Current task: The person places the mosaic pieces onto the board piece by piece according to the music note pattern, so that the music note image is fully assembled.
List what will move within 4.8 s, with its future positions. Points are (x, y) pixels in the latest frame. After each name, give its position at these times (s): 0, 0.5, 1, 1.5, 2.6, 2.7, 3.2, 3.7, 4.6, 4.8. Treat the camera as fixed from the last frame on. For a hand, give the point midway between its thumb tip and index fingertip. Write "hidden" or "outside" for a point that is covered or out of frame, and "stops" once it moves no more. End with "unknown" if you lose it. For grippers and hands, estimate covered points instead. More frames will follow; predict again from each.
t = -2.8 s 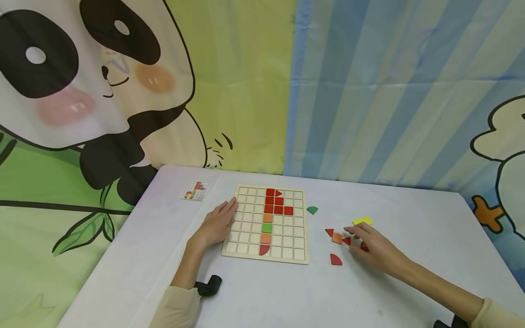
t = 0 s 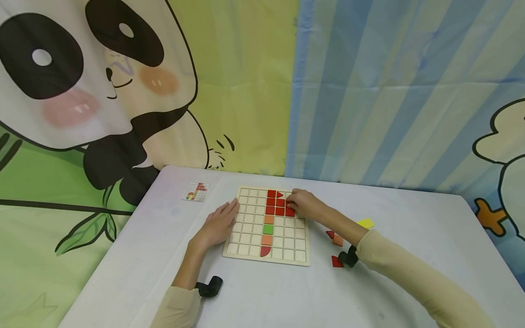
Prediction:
red triangle tile: (331, 234) (331, 234) (331, 234) (331, 234) (331, 234) (331, 234) (331, 233) (330, 231) (331, 227) (325, 222)
right hand: (285, 206) (286, 205) (286, 205) (284, 205) (338, 241) (337, 240) (331, 237) (328, 237) (324, 234) (318, 230)

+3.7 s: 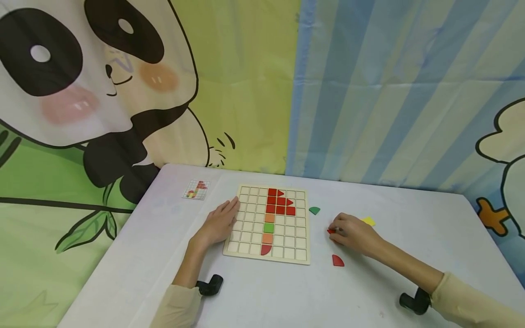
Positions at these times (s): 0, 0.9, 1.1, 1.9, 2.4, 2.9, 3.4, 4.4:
red triangle tile: (331, 231) (332, 226) (326, 222) (299, 211) stops
right hand: (329, 236) (325, 234) (319, 229) (298, 213) (298, 213) (298, 215) (303, 216) (366, 223)

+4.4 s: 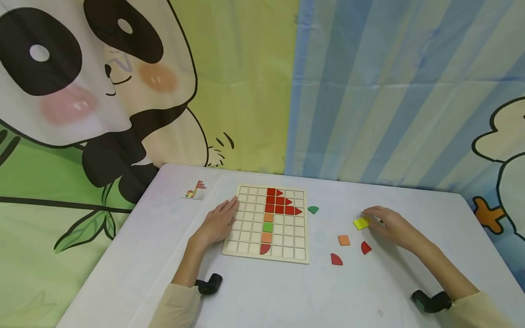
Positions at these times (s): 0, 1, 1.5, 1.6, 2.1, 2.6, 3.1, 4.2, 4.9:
yellow square tile: (365, 221) (318, 228) (258, 247) stops
right hand: (364, 222) (315, 233) (255, 252) (253, 252) (250, 253) (253, 258) (302, 235) (355, 230) (355, 229)

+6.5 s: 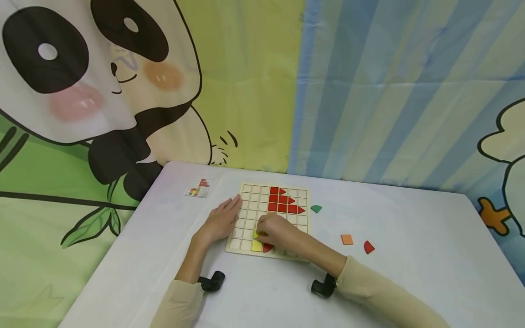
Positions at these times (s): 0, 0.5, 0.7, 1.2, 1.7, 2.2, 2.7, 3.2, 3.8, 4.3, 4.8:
red quarter-circle tile: (369, 247) (369, 247) (369, 247) (369, 247) (369, 247) (368, 248) (366, 245) (305, 226) (264, 216) (263, 217) (261, 220)
right hand: (254, 240) (253, 241) (255, 240) (316, 233) (358, 243) (366, 251) (360, 252) (299, 230) (259, 216) (259, 219) (257, 222)

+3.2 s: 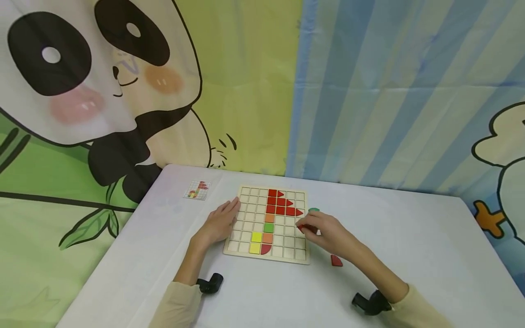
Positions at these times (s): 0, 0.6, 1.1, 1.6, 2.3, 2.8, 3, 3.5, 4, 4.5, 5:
red quarter-circle tile: (303, 227) (262, 217) (261, 218) (259, 222) (256, 226) stops
right hand: (297, 232) (257, 217) (257, 220) (256, 224) (251, 228) (251, 226) (251, 225) (253, 227) (257, 217) (318, 187) (315, 207)

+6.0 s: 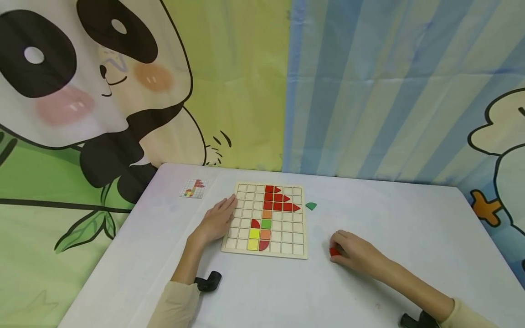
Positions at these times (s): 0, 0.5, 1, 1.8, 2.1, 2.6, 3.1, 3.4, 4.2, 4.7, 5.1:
red quarter-circle tile: (334, 251) (312, 244) (273, 227) (245, 224) stops
right hand: (331, 258) (308, 246) (272, 228) (243, 223) (241, 226) (242, 225) (249, 228) (288, 236) (348, 243) (344, 250) (341, 245)

